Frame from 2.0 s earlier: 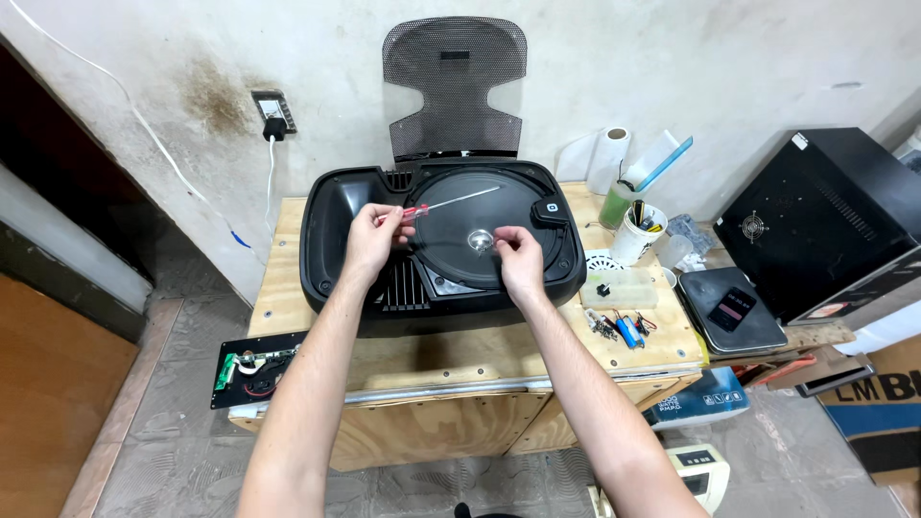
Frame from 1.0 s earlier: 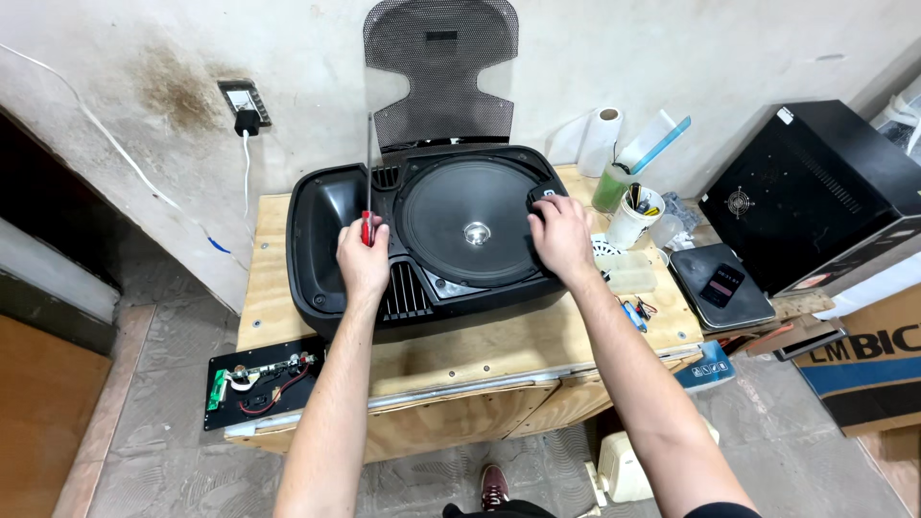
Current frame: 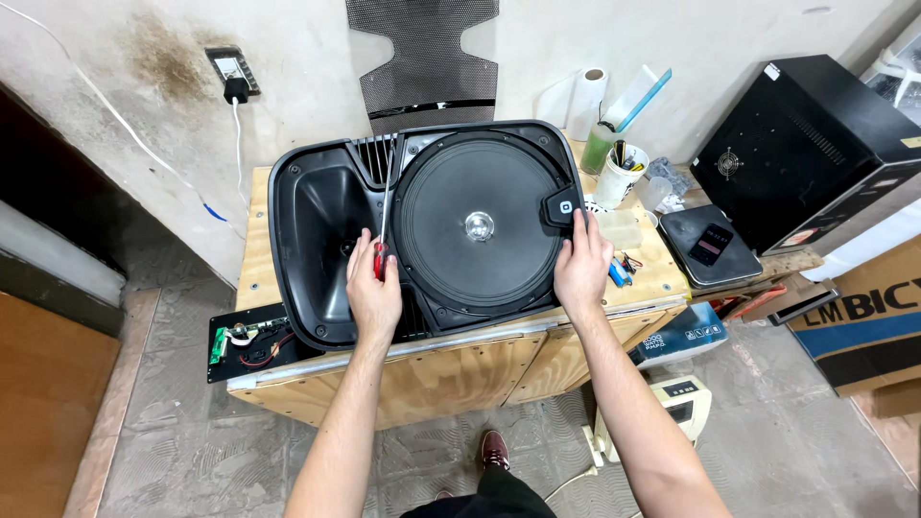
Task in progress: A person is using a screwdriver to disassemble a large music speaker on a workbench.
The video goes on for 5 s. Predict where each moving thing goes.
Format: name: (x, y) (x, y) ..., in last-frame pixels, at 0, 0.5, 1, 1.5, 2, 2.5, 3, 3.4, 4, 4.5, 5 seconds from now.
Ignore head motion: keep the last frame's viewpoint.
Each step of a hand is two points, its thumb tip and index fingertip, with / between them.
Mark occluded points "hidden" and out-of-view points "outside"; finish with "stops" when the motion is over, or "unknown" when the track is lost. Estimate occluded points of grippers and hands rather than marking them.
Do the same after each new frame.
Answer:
large black speaker: (426, 233) (428, 243) (427, 244) (427, 242) (429, 237) (431, 239) (429, 232) (432, 197) (427, 186) stops
red-handled screwdriver: (384, 219) (386, 233) (386, 236) (387, 235) (389, 234) (390, 233) (389, 218) (389, 161) (402, 145) (394, 147) (375, 106)
right hand: (569, 240)/(577, 207) (571, 256)/(581, 225) (572, 256)/(581, 225) (576, 255)/(583, 223) (586, 249)/(589, 226) (586, 250)/(587, 225) (583, 236)/(581, 209) (570, 181)/(564, 157) (520, 153)/(517, 128) (405, 143)/(427, 130) (370, 147)/(381, 162)

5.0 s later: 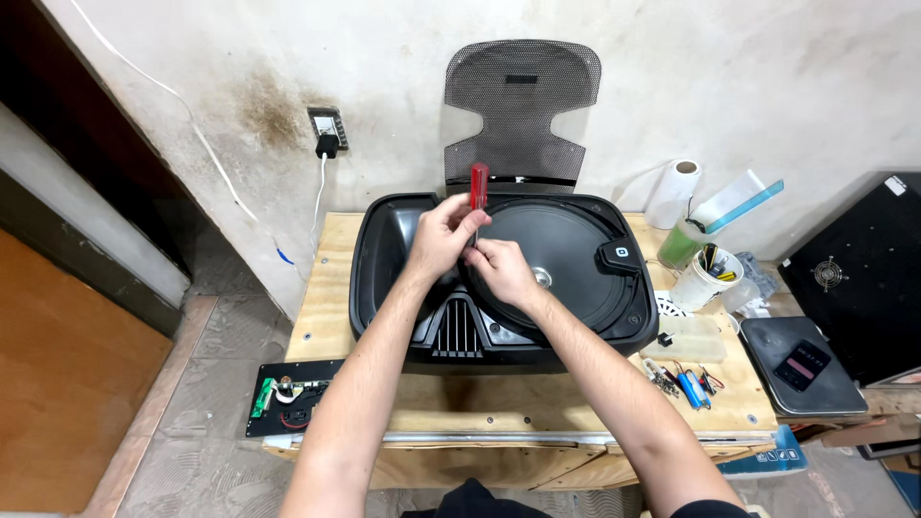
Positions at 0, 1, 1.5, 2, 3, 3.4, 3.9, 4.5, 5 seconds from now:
red-handled screwdriver: (476, 209) (476, 217) (477, 218) (469, 223) (467, 228) (472, 238) (464, 223) (469, 238) (465, 232)
left hand: (482, 210)/(482, 196) (477, 219)/(482, 202) (480, 227)/(485, 213) (481, 246)/(483, 245) (472, 258)/(478, 274) (478, 250)/(486, 264) (470, 252)/(475, 272) stops
right hand: (463, 246)/(471, 261) (461, 251)/(476, 275) (463, 254)/(479, 276) (467, 186)/(460, 173) (455, 180)/(473, 170) (460, 173)/(488, 199) (426, 188)/(455, 170) (461, 180)/(472, 214) (451, 176)/(458, 186)

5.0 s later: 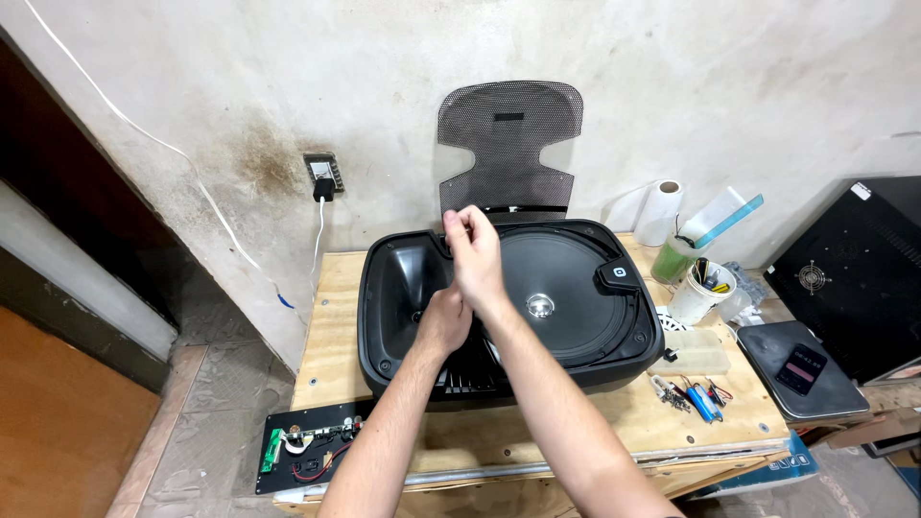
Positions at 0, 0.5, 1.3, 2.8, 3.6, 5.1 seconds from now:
right hand: (451, 211)/(458, 220) (476, 207)/(460, 235) (518, 181)/(493, 226) (471, 195)/(482, 241) (477, 194)/(476, 229) (444, 231)/(457, 222)

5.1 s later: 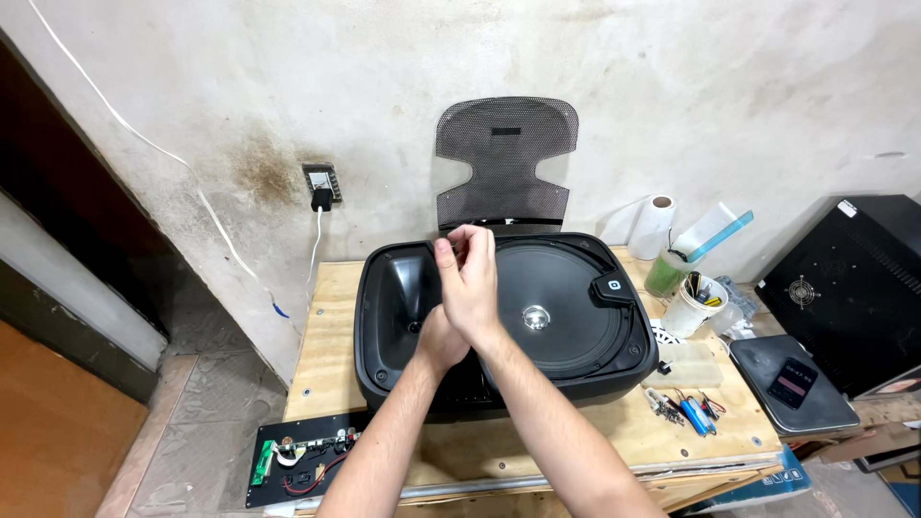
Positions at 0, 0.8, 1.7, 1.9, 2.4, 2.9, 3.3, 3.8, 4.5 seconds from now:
left hand: (471, 306)/(472, 322) (472, 300)/(474, 310) (468, 298)/(475, 313) (471, 298)/(474, 309) (468, 300)/(470, 312) (476, 299)/(477, 310) (467, 301)/(470, 317) (473, 296)/(477, 305) (469, 298)/(476, 296)
right hand: (440, 243)/(453, 234) (438, 251)/(455, 229) (446, 237)/(451, 233) (457, 211)/(467, 250) (437, 238)/(444, 232) (478, 210)/(482, 252) (445, 225)/(453, 236) (458, 210)/(444, 238) (479, 267)/(476, 269)

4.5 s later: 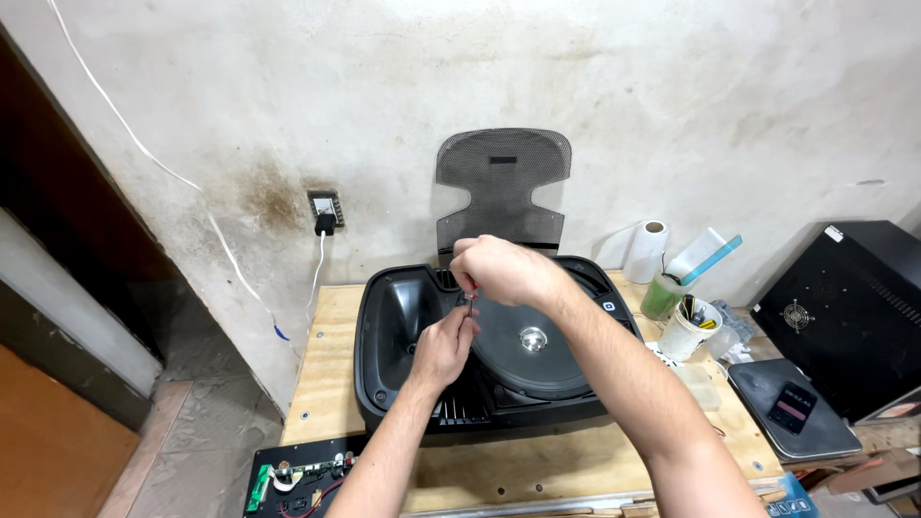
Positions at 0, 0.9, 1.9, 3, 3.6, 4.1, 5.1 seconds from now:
red-handled screwdriver: (471, 298) (471, 301) (467, 297) (478, 297) (440, 299) (481, 285) (644, 234)
left hand: (468, 322)/(475, 320) (472, 321)/(475, 320) (473, 321)/(477, 316) (478, 324)/(478, 320) (460, 311)/(457, 307) (498, 312)/(489, 312) (482, 265)/(481, 264)
right hand: (478, 291)/(475, 293) (470, 289)/(458, 273) (468, 361)/(476, 353) (471, 359)/(478, 354) (503, 342)/(503, 338) (507, 340)/(508, 329) (609, 267)/(599, 274)

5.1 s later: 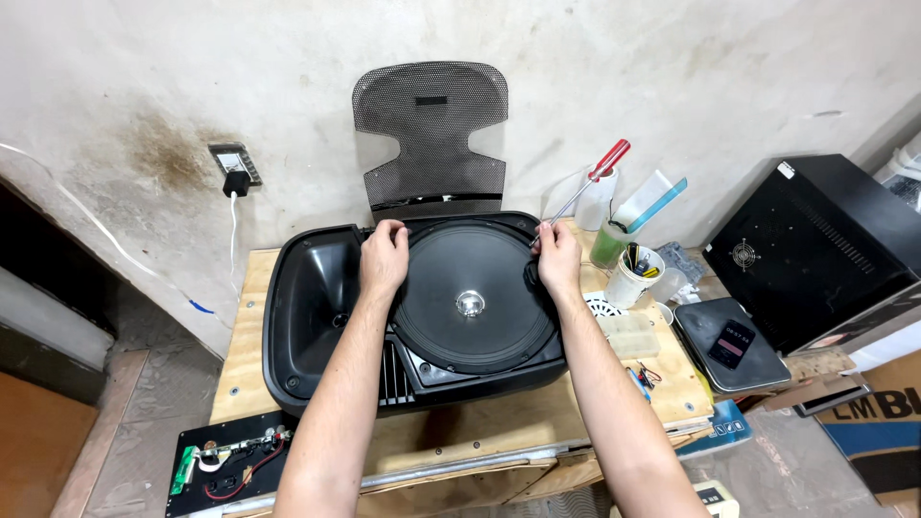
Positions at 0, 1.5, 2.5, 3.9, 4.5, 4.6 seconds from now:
large black speaker: (420, 312) (430, 371) (432, 376) (424, 329) (422, 344) (423, 346)
red-handled screwdriver: (584, 189) (619, 202) (614, 202) (571, 170) (588, 184) (586, 185)
left hand: (404, 232)/(404, 230) (407, 301)/(411, 295) (381, 291)/(393, 286) (382, 259)/(388, 253) (380, 273)/(386, 266) (383, 276)/(390, 270)
right hand: (546, 227)/(536, 235) (589, 233)/(576, 239) (576, 261)/(563, 272) (554, 211)/(543, 220) (562, 228)/(550, 237) (560, 232)/(548, 241)

